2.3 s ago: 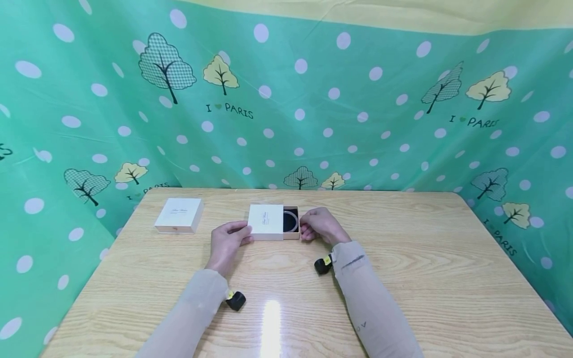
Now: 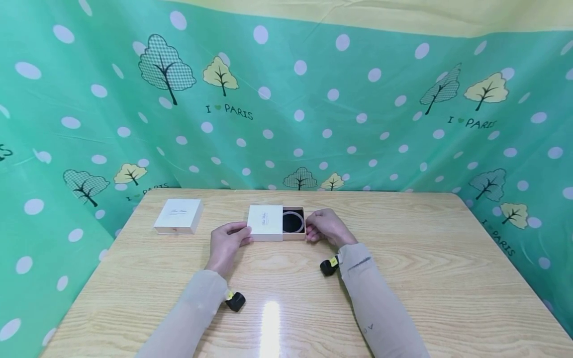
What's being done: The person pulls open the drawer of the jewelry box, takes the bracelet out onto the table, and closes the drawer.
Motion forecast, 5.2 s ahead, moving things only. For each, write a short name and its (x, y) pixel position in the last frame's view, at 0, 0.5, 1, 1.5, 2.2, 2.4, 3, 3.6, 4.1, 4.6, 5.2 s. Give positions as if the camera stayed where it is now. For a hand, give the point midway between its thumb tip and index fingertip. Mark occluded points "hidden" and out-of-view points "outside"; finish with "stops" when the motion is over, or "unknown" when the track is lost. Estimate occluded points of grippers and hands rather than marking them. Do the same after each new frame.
right hand: (302, 225) (303, 225) (305, 225) (307, 225) (308, 224) (309, 224) (309, 224) (309, 224) (309, 224) (311, 221) (310, 207)

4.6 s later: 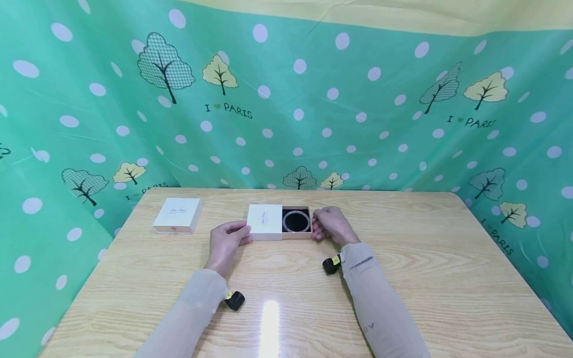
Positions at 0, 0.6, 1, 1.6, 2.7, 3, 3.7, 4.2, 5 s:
right hand: (310, 220) (309, 206) (299, 209) (288, 215) (284, 219) stops

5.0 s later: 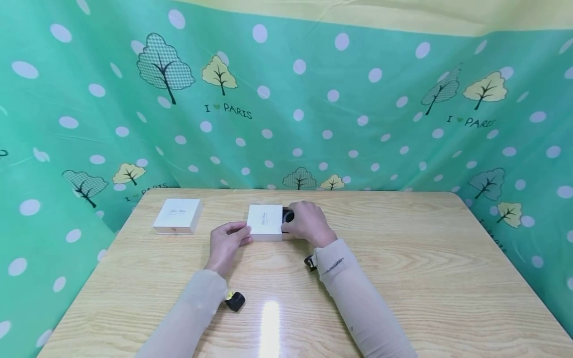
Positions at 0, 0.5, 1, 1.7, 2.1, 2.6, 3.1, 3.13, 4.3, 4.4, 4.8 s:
pale ring bracelet: (291, 219) (291, 217) (292, 215) (293, 215) (295, 215) (300, 214) (305, 214) (305, 214) (313, 214) stops
right hand: (282, 220) (283, 218) (283, 214) (283, 214) (286, 214) (292, 214) (297, 214) (297, 214) (305, 214) stops

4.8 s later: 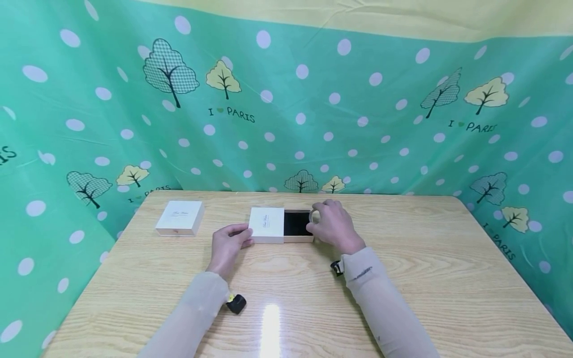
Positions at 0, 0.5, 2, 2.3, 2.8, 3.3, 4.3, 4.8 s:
right hand: (309, 218) (312, 218) (317, 229) (316, 232) (316, 232) (316, 231) (315, 222) (311, 218)

